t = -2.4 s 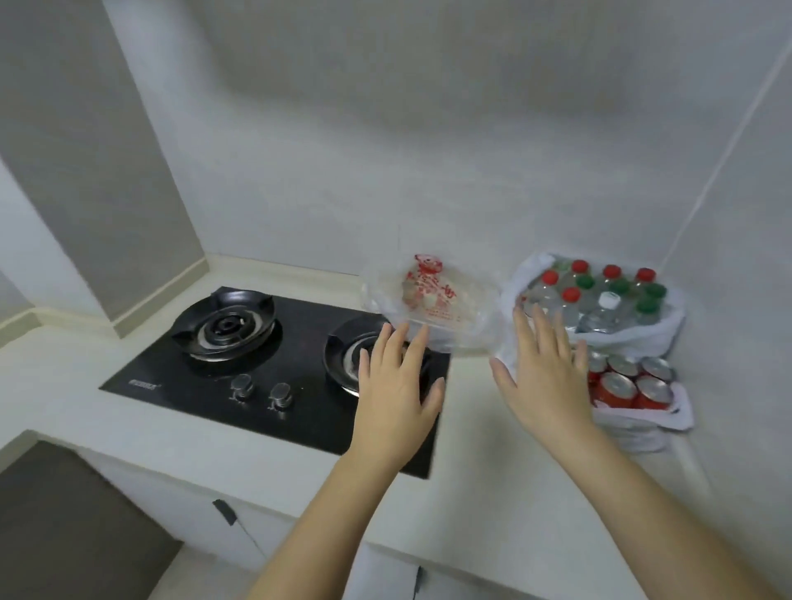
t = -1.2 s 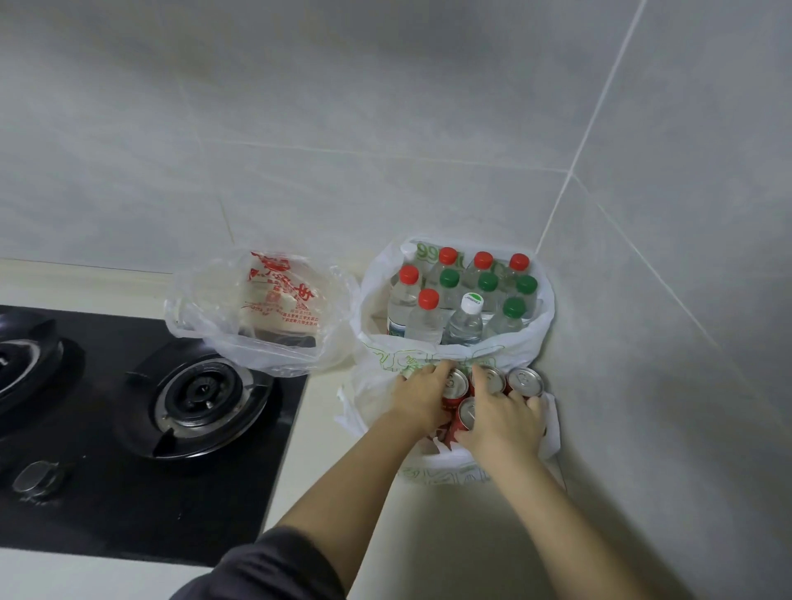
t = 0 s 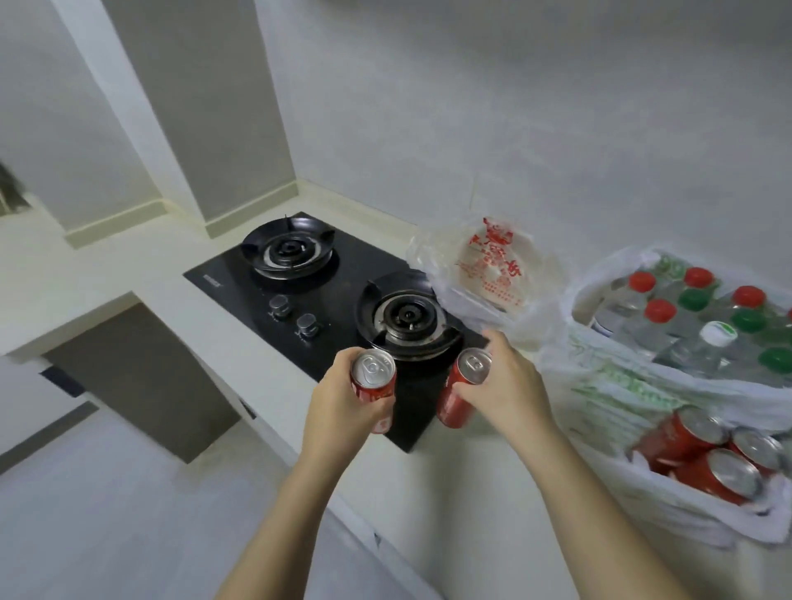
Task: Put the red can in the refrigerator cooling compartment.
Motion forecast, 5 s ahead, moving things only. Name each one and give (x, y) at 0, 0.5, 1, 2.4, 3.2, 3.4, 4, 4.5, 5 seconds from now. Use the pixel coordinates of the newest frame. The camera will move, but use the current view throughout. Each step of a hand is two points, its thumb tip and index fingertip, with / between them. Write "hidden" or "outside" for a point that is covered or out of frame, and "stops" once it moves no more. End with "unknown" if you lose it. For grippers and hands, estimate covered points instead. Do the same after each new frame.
red cola can: (374, 388) (357, 424) (357, 421) (259, 335) hidden hidden hidden hidden hidden
red cola can: (464, 387) (448, 418) (449, 417) (401, 319) outside hidden hidden hidden hidden
left hand: (395, 399)/(373, 357) (376, 438)/(357, 401) (379, 440)/(351, 396) (324, 373)/(284, 336) unknown
right hand: (454, 383)/(482, 331) (442, 414)/(461, 366) (437, 419)/(464, 365) (368, 356)/(401, 310) outside unknown

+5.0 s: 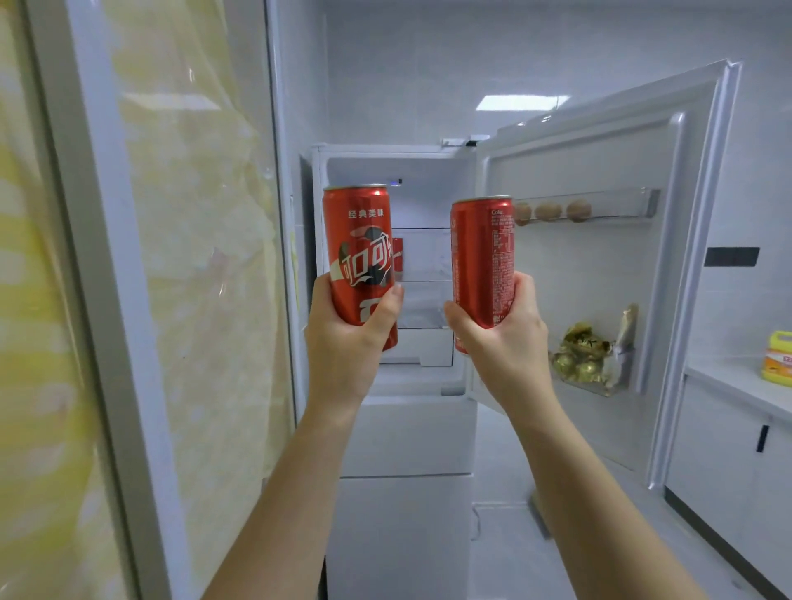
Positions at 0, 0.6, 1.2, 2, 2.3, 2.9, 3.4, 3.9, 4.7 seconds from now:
red cola can: (361, 267) (386, 282) (378, 282) (360, 266) (374, 267) (387, 255) (398, 260) (406, 257) (410, 256)
red cola can: (484, 273) (494, 280) (457, 284) (414, 271) (415, 269) (417, 253) (418, 258) stops
left hand: (398, 284)/(362, 264) (417, 295)/(388, 279) (399, 291)/(378, 280) (372, 270)/(362, 265) (382, 268)/(373, 264) (396, 262)/(385, 254) (404, 265)/(395, 259) (411, 263)/(401, 263) (406, 265)/(403, 266)
right hand: (446, 302)/(483, 276) (463, 305)/(494, 281) (437, 302)/(458, 283) (401, 283)/(415, 271) (406, 271)/(417, 266) (407, 262)/(418, 253) (410, 265)/(422, 261) (416, 264)/(429, 263) (418, 266)/(424, 266)

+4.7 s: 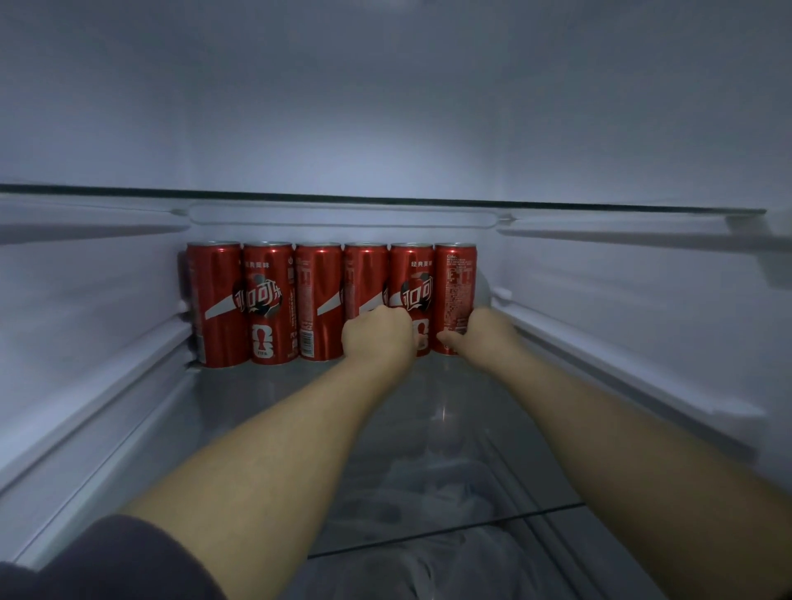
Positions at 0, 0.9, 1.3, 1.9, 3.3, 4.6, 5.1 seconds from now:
left hand: (401, 330)/(388, 331) (443, 353)/(412, 348) unknown
right hand: (440, 333)/(452, 330) (505, 389)/(520, 351) unknown

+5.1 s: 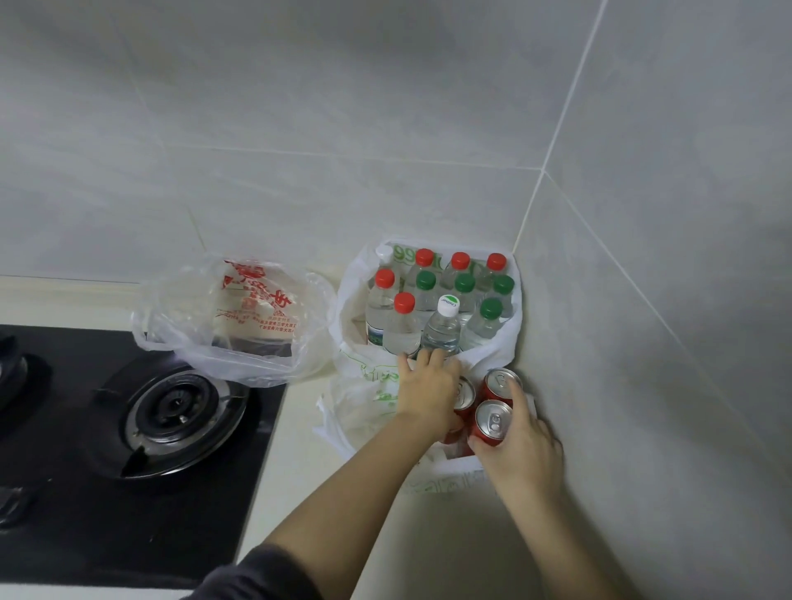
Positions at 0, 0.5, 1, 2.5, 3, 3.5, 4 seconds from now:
red cola can: (458, 405) (225, 425) outside outside outside hidden hidden
red cola can: (488, 428) (346, 393) (221, 504) (258, 490) (250, 491) hidden hidden
left hand: (455, 416)/(450, 368) (311, 387)/(254, 343) (147, 566)/(75, 564) outside outside unknown
right hand: (472, 435)/(506, 379) (323, 396)/(378, 322) (222, 508)/(238, 448) (263, 530)/(271, 473) (251, 534)/(253, 494) outside unknown

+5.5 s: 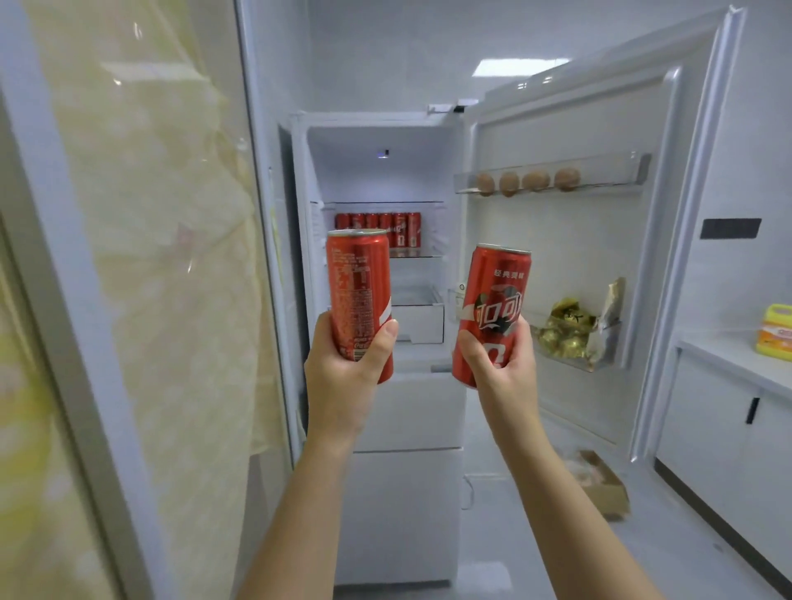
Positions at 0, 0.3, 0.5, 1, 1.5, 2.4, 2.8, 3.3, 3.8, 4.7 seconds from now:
red cola can: (360, 306) (361, 306) (369, 308) (382, 287) (351, 266) (357, 239) (369, 230) (380, 235) (387, 234) (409, 232)
red cola can: (491, 315) (482, 304) (481, 304) (457, 295) (415, 267) (404, 241) (405, 230) (408, 234) (412, 234) (426, 231)
left hand: (393, 323)/(371, 317) (392, 320)/(369, 309) (400, 320)/(379, 311) (408, 298)/(388, 287) (369, 274)/(356, 268) (369, 246)/(358, 241) (378, 238)/(366, 231) (387, 241)/(374, 237) (395, 240)/(381, 237) (415, 240)/(400, 243)
right hand: (460, 335)/(485, 306) (452, 324)/(477, 294) (453, 322)/(476, 294) (436, 313)/(454, 286) (400, 279)/(414, 260) (392, 249)/(407, 238) (393, 238)/(408, 228) (400, 242)/(412, 233) (403, 241)/(418, 236) (423, 240)/(430, 240)

